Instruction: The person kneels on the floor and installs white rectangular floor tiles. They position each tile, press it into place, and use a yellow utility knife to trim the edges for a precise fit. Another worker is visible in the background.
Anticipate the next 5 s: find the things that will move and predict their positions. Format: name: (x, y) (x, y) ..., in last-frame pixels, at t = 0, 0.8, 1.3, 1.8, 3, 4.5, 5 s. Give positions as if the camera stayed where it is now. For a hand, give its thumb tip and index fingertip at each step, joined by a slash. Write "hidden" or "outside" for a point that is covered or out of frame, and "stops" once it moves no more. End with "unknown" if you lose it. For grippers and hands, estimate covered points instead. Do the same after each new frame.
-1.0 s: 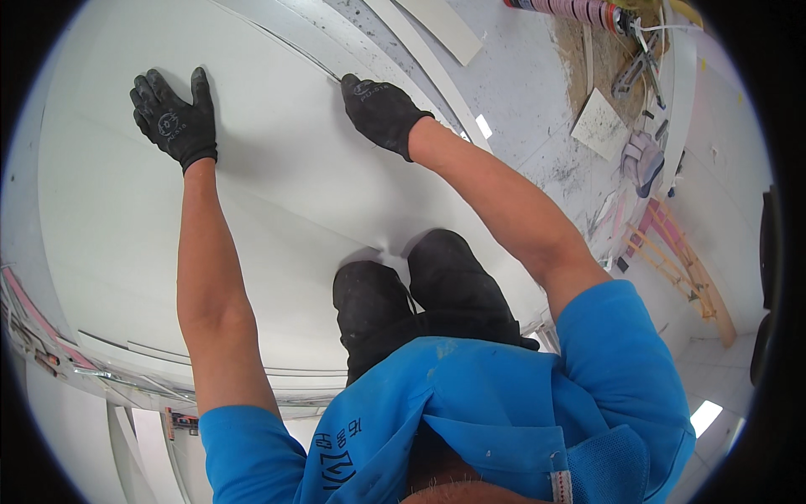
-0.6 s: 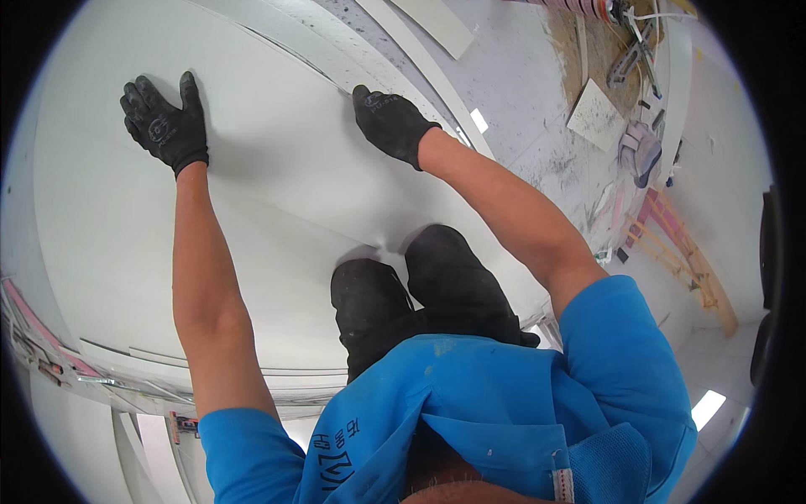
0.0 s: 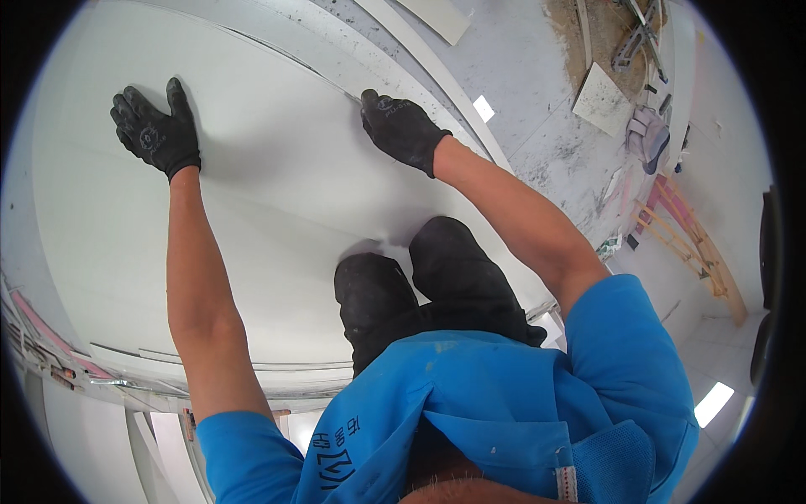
yellow utility knife: hidden (289, 59) hidden hidden hidden hidden (392, 171)
right hand: (371, 118)/(372, 109) (303, 82)/(310, 71) (321, 85)/(323, 82) (343, 93)/(347, 93) (386, 124)/(389, 124) (482, 201)/(482, 197) (386, 126)/(374, 139)

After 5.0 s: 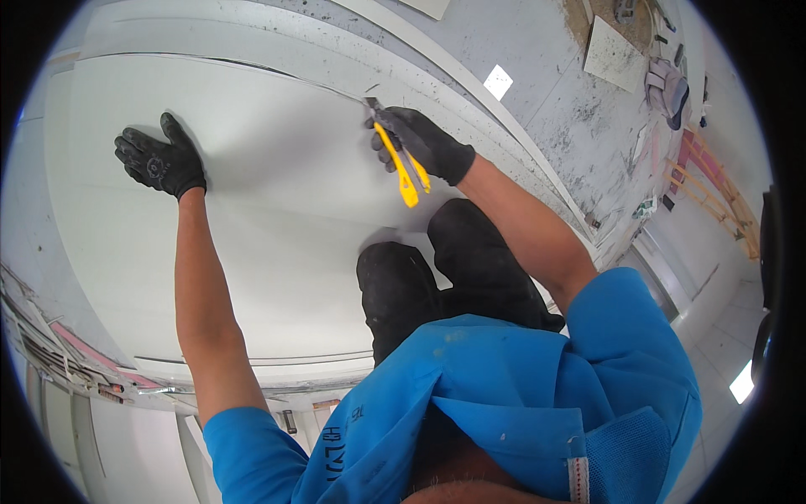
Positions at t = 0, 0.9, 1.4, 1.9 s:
yellow utility knife: (397, 157) (263, 118) (303, 79) (273, 3)
right hand: (381, 114)/(374, 129) (243, 94)/(238, 115) (283, 82)/(288, 65) outside

